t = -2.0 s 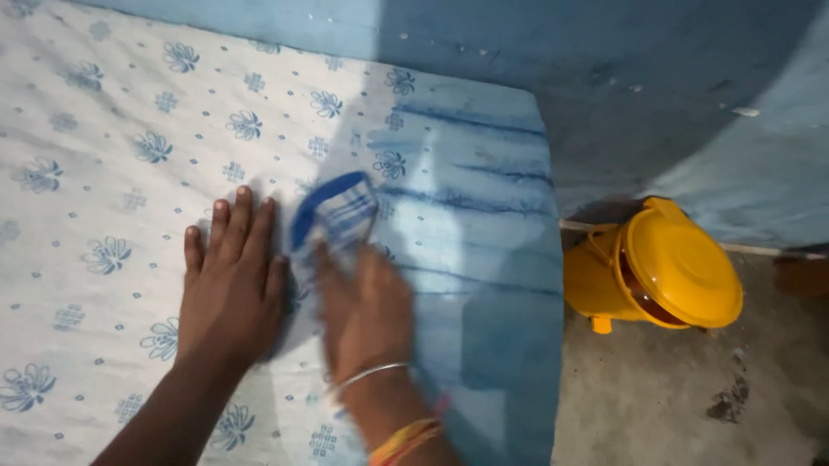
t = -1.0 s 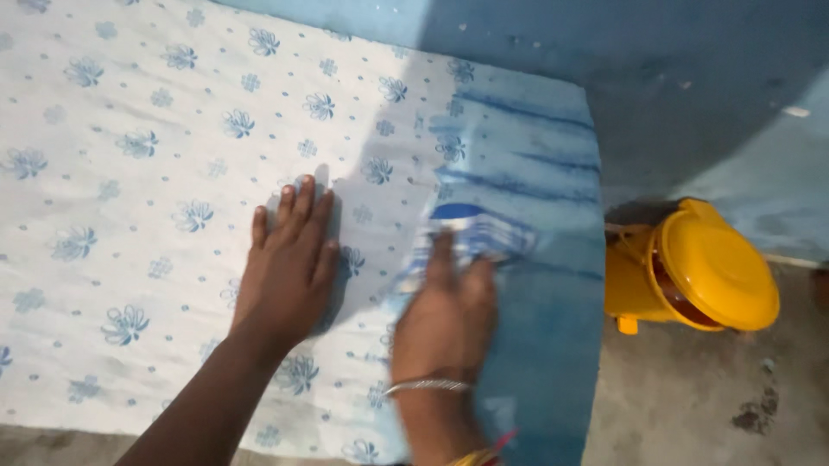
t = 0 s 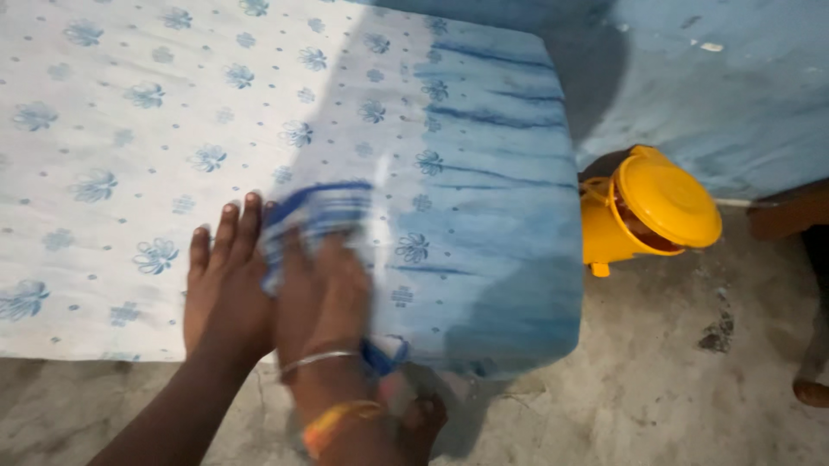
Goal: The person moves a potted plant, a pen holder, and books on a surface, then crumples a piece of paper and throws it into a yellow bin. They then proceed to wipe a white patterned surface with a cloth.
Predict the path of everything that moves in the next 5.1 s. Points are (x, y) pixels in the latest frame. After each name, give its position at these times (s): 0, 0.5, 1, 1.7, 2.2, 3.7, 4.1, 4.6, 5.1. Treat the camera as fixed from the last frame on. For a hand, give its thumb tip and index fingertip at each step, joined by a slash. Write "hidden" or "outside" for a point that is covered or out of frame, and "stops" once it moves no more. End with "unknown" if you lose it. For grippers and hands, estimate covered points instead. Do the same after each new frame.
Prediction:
blue and white checked cloth: (319, 227) (530, 210) (376, 109) (300, 32) outside outside outside outside outside
left hand: (293, 264)/(263, 202) (283, 249)/(266, 197) (221, 119)/(199, 62) (210, 101)/(192, 47) (207, 20)/outside (210, 21)/outside outside outside outside
right hand: (310, 248)/(322, 228) (508, 212)/(519, 209) (393, 162)/(393, 146) (310, 49)/(334, 78) (268, 21)/(274, 5) (300, 7)/outside outside outside outside

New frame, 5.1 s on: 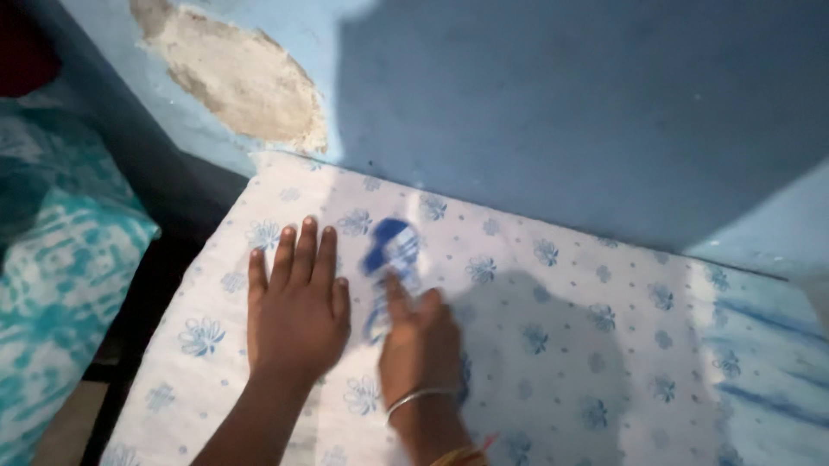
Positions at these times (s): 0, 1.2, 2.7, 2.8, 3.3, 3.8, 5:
blue and white checked cloth: (392, 265) outside outside outside outside outside outside
left hand: (337, 280)/(324, 228) outside outside outside outside outside outside
right hand: (402, 316)/(395, 266) outside outside outside outside outside outside

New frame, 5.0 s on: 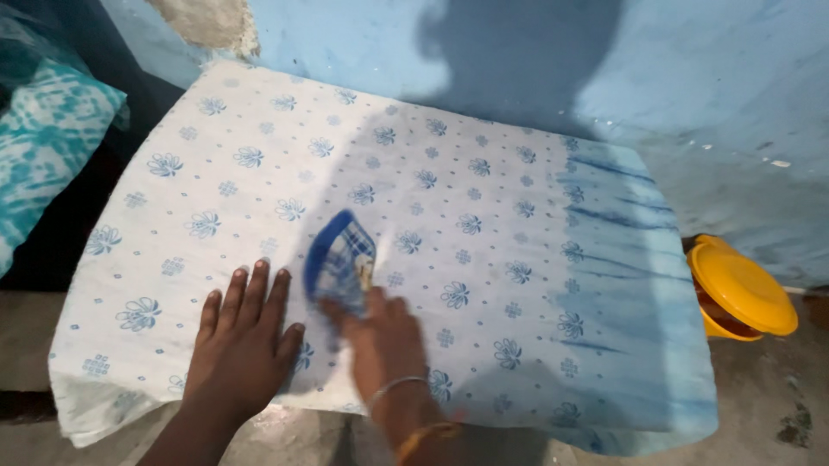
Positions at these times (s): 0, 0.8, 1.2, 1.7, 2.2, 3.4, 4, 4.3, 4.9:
blue and white checked cloth: (341, 265) (395, 228) (623, 263) (603, 281) (553, 287) (735, 392) (590, 256) (533, 240) (340, 224)
left hand: (296, 326)/(285, 266) (382, 258)/(369, 219) (398, 264)/(378, 223) (525, 281)/(509, 244) (533, 297)/(511, 256) (561, 351)/(552, 310) (572, 225)/(561, 235) (527, 215)/(523, 229) (327, 192)/(334, 202)
right hand: (371, 329)/(343, 307) (406, 284)/(394, 259) (614, 301)/(620, 272) (626, 315)/(620, 312) (556, 341)/(552, 310) (735, 395)/(730, 369) (596, 244)/(603, 249) (548, 213)/(544, 224) (368, 174)/(356, 214)

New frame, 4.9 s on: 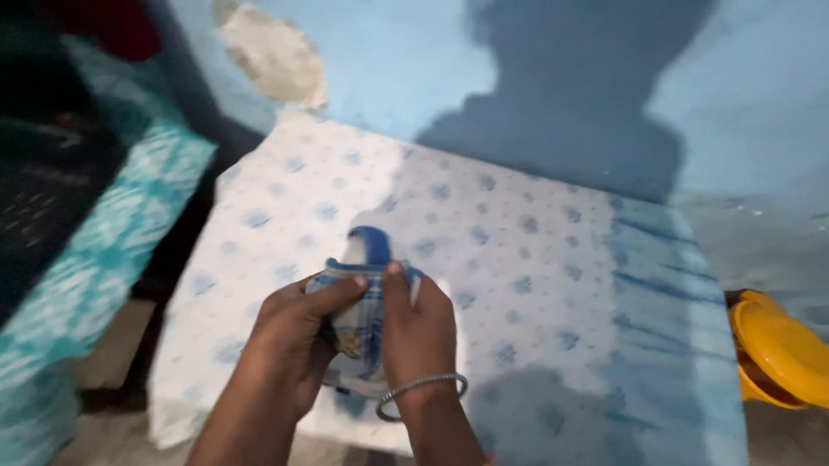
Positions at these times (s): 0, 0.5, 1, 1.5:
blue and white checked cloth: (363, 308) outside outside outside
left hand: (353, 279)/(359, 283) outside outside unknown
right hand: (394, 263)/(378, 295) outside outside outside

